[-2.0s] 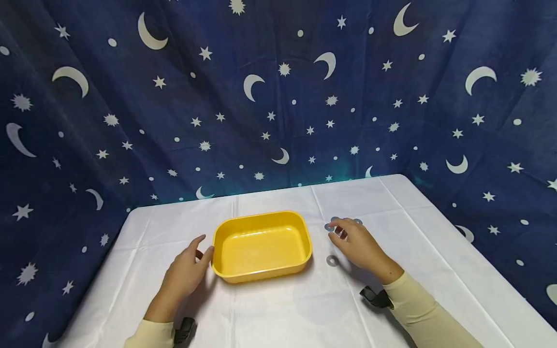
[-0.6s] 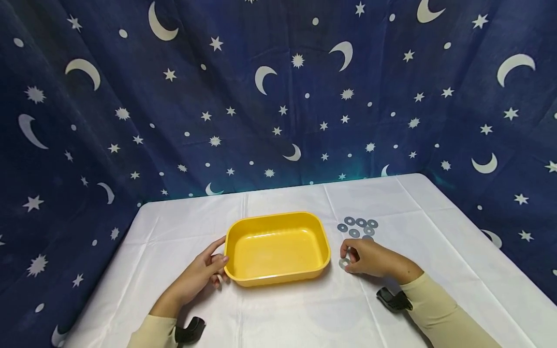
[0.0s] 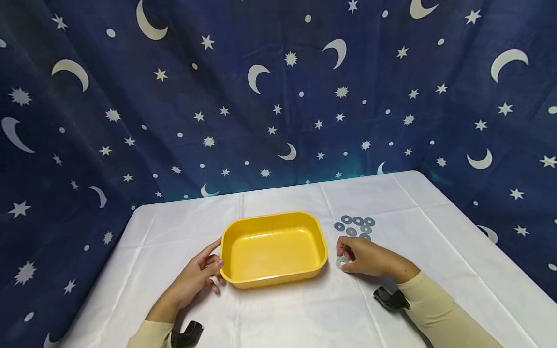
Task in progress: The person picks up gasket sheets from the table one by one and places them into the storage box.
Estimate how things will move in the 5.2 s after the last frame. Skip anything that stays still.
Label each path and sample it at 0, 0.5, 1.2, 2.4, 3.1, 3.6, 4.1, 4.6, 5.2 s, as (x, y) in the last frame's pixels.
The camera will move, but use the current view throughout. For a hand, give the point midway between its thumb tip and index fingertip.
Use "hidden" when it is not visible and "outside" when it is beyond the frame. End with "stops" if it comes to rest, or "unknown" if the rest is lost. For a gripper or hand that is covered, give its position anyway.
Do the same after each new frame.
metal washer gasket: (341, 262) (340, 264) (340, 251) (287, 242) (287, 249) (288, 253) (287, 255) stops
right hand: (344, 264) (343, 260) (342, 249) (289, 242) (286, 247) (288, 251) (288, 252) (288, 253) (286, 245)

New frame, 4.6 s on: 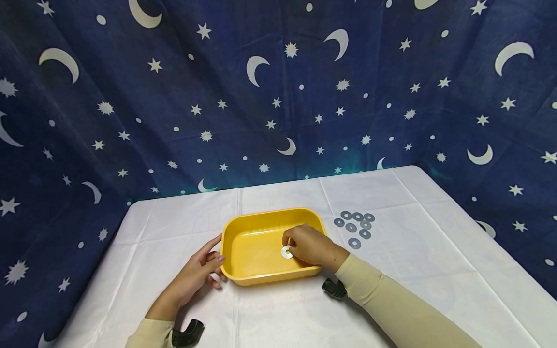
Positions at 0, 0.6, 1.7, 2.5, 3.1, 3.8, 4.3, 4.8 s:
right hand: (288, 250) (286, 242) (333, 224) (349, 224) (352, 227) (354, 230) stops

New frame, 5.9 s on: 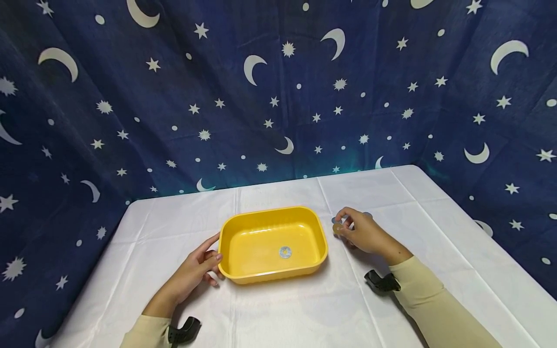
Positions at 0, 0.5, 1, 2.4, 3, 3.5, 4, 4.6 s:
metal washer gasket: (338, 228) (336, 223) (335, 221) (303, 228) (282, 234) (272, 240) (271, 244) (273, 249)
right hand: (338, 226) (336, 223) (337, 219) (306, 229) (283, 234) (273, 240) (271, 245) (272, 249)

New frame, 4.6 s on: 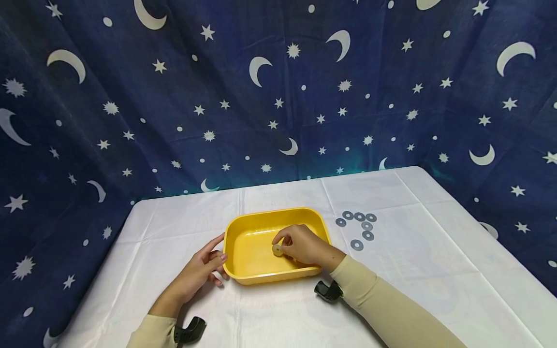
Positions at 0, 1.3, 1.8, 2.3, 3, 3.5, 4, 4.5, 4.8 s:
right hand: (276, 250) (280, 251) (280, 250) (289, 240) (333, 229) (348, 225) (356, 236) (359, 245) (361, 247)

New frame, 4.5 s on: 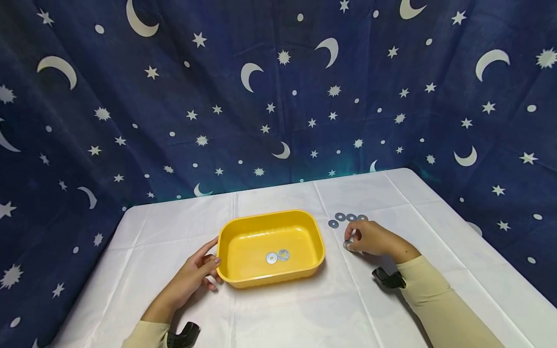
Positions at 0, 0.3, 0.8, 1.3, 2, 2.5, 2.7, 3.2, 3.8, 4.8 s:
metal washer gasket: (348, 246) (348, 245) (349, 245) (348, 244) (343, 244) (336, 235) (332, 232) (312, 233) (287, 239) (257, 255)
right hand: (350, 245) (352, 247) (352, 247) (351, 246) (346, 242) (339, 236) (335, 235) (314, 233) (289, 239) (259, 255)

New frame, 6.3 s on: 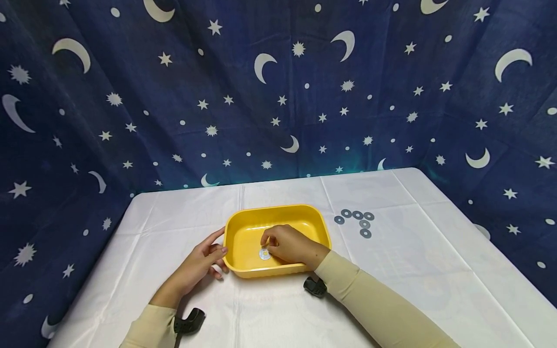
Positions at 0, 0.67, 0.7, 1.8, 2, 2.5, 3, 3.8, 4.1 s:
right hand: (266, 249) (273, 218) (275, 216) (332, 206) (336, 209) (340, 216) (341, 220) (343, 223) (345, 225)

